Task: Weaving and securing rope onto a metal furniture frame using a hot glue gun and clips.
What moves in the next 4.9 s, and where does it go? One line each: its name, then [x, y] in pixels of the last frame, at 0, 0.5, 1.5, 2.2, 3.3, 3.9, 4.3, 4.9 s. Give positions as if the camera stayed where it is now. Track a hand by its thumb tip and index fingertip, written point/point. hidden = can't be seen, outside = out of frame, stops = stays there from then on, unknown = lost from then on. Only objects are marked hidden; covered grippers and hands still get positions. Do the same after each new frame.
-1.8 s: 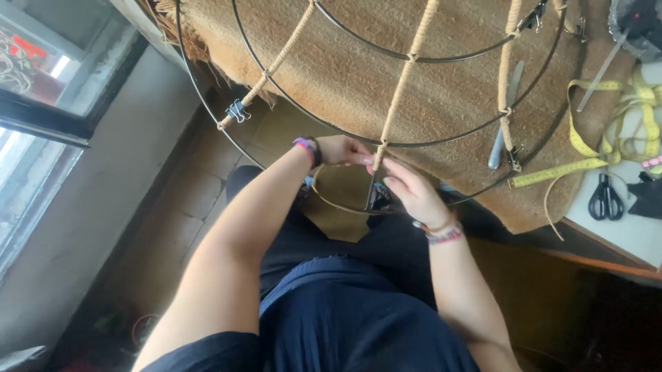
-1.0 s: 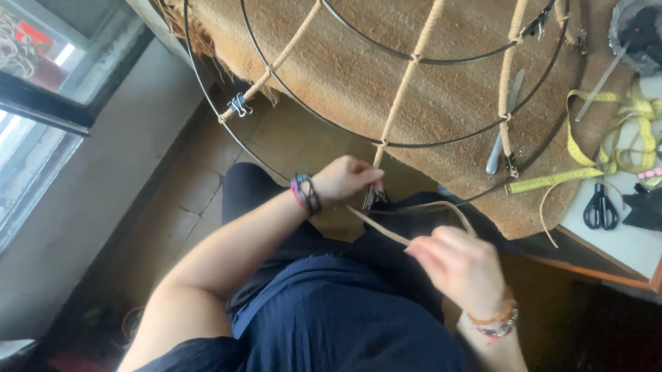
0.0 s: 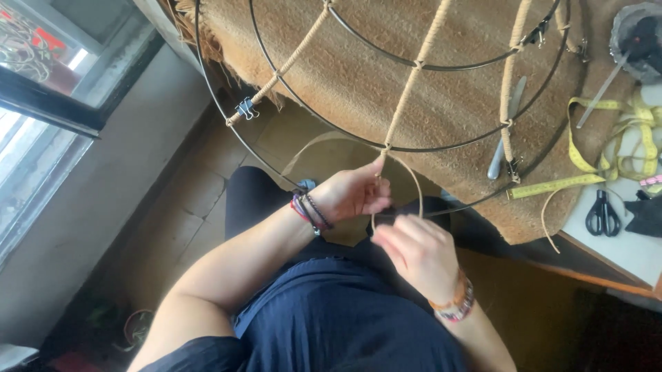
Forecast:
tan rope strand: [410, 174] [362, 165] [318, 218] [370, 235] [409, 193] [328, 233] [338, 185] [365, 177]
left hand: [381, 160]/[391, 182] [367, 168]/[367, 175] [373, 166]/[369, 176] [382, 151]/[394, 187] [389, 165]/[382, 190] [374, 176]/[369, 183] [381, 178]/[383, 193] [360, 174]/[354, 182]
right hand: [373, 237]/[377, 231] [392, 186]/[390, 165] [396, 185]/[392, 166] [378, 249]/[372, 243] [369, 244]/[372, 239] [379, 191]/[380, 189] [393, 200]/[387, 204] [390, 188]/[391, 168]

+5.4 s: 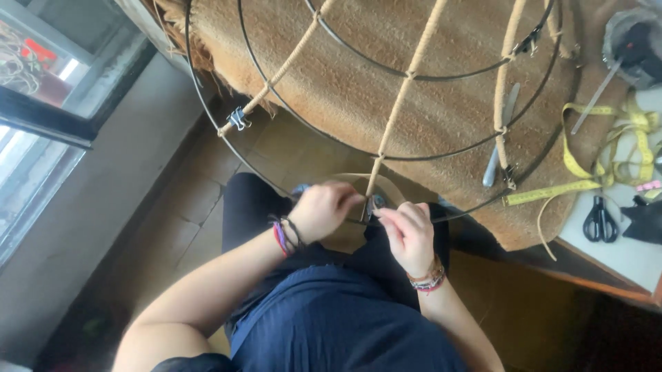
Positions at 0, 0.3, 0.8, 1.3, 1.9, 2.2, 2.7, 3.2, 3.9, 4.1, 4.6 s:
tan rope strand: [378, 177] [352, 248] [369, 179] [357, 233] [311, 227] [383, 191] [356, 189] [374, 161] [360, 190] [363, 184] [418, 206]
left hand: [360, 198]/[353, 199] [377, 189]/[371, 201] [372, 186]/[369, 181] [379, 182]/[378, 201] [368, 171]/[367, 173] [366, 192]/[361, 217] [353, 186]/[348, 199] [355, 172]/[342, 179] [360, 185]/[362, 195] [360, 180]/[361, 184] [366, 193]/[371, 210]
right hand: [378, 217]/[376, 213] [353, 254]/[358, 248] [375, 199]/[373, 182] [352, 252]/[357, 247] [367, 194]/[366, 189] [376, 214]/[373, 219] [380, 190]/[376, 176] [381, 201]/[377, 208] [382, 189]/[382, 188] [371, 205]/[366, 184] [368, 228]/[365, 227]

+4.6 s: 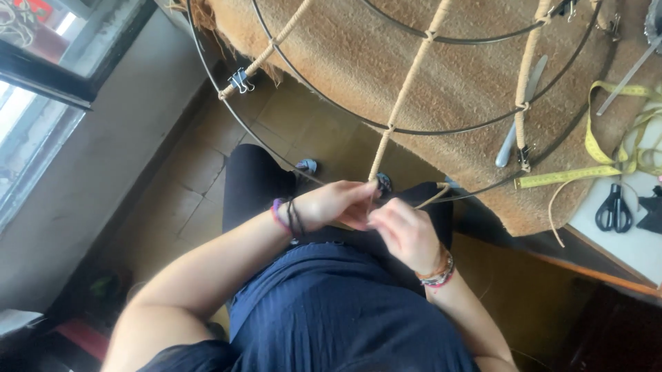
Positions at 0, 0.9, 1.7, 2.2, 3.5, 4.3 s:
tan rope strand: [426, 200] [374, 179] [375, 184] [385, 168] [375, 132] [355, 181]
left hand: [373, 184]/[376, 201] [373, 161]/[377, 162] [370, 184]/[365, 195] [372, 159]/[373, 163] [362, 140]/[361, 141] [345, 176]/[333, 181]
right hand: [373, 221]/[370, 219] [370, 196]/[368, 189] [391, 186]/[389, 184] [378, 191]/[380, 190] [381, 186]/[381, 186] [385, 185]/[383, 182]

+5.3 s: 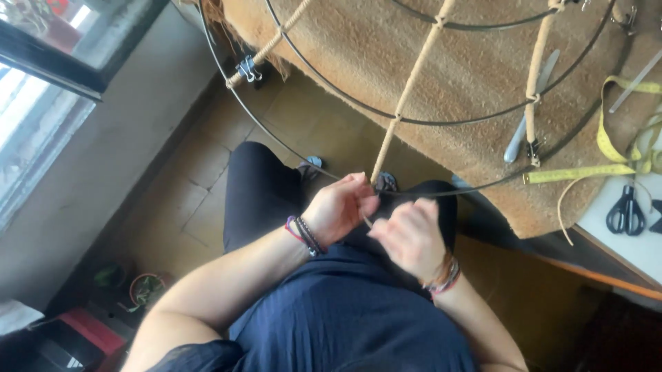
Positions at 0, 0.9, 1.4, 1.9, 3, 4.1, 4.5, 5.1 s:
tan rope strand: [368, 220] [384, 148] [376, 217] [365, 186] [382, 204] [367, 176] [381, 163] [405, 156]
left hand: [363, 176]/[365, 179] [375, 138]/[375, 134] [373, 186]/[385, 190] [362, 185]/[355, 198] [374, 191]/[370, 202] [362, 169]/[352, 158] [382, 175]/[385, 159] [378, 138]/[379, 114]
right hand: [373, 231]/[372, 228] [375, 183]/[381, 182] [371, 231]/[380, 223] [391, 167]/[393, 170] [378, 213]/[381, 209] [384, 182]/[386, 181] [377, 186]/[380, 182] [382, 180]/[382, 176]

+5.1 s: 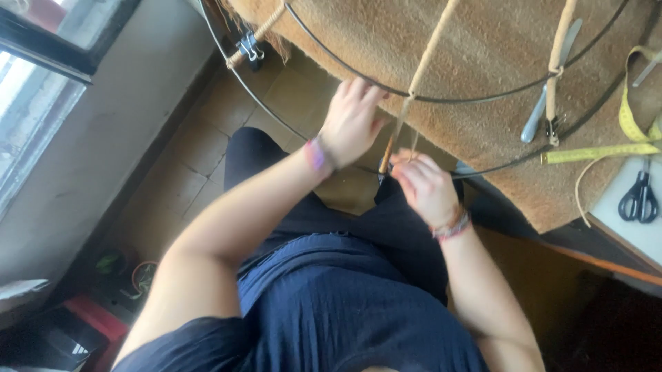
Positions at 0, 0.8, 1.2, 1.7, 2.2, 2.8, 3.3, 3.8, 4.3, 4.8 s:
tan rope strand: [414, 143] [381, 168] [365, 168] [382, 166] [378, 167] [374, 162] [377, 162] [378, 152] [364, 154] [359, 155]
black binder clip: hidden hidden hidden hidden hidden hidden hidden outside outside [591, 19]
left hand: [384, 124]/[385, 97] [386, 169]/[389, 180] [360, 182]/[355, 170] [378, 158]/[369, 166] [379, 169]/[372, 171] [376, 161]/[370, 162] [371, 154]/[367, 103] [387, 132]/[390, 139] [376, 140]/[382, 149] [374, 146]/[381, 154]
right hand: [389, 169]/[390, 165] [393, 172]/[400, 161] [381, 170]/[391, 168] [381, 169]/[394, 170] [376, 168]/[389, 169] [396, 165]/[387, 162] [379, 165]/[380, 165] [380, 168]/[381, 171] [594, 67]/[598, 40] [608, 33]/[608, 22]

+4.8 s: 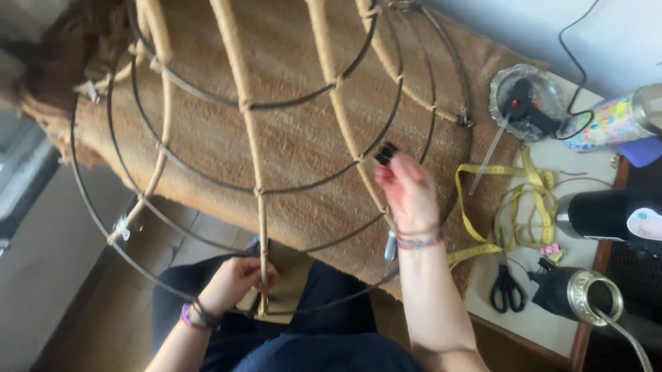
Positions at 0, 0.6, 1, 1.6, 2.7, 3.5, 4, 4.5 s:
tan rope strand: [264, 277] [278, 231] [283, 232] [278, 235] [251, 295] [251, 295] hidden hidden
black binder clip: [386, 155] [288, 257] [280, 265] [264, 268] [264, 268] [264, 268] hidden hidden
yellow measuring tape: [512, 202] [512, 202] [512, 202] [512, 202] [545, 243] [589, 258] stops
left hand: [264, 274]/[274, 279] [273, 245]/[273, 246] [275, 244]/[277, 242] [270, 234]/[277, 230] [507, 316]/[531, 306] outside outside outside
right hand: [398, 165]/[395, 157] [295, 262]/[294, 250] [288, 267]/[288, 258] [291, 259]/[292, 237] [548, 269]/[566, 267] [546, 369]/[591, 324] outside outside

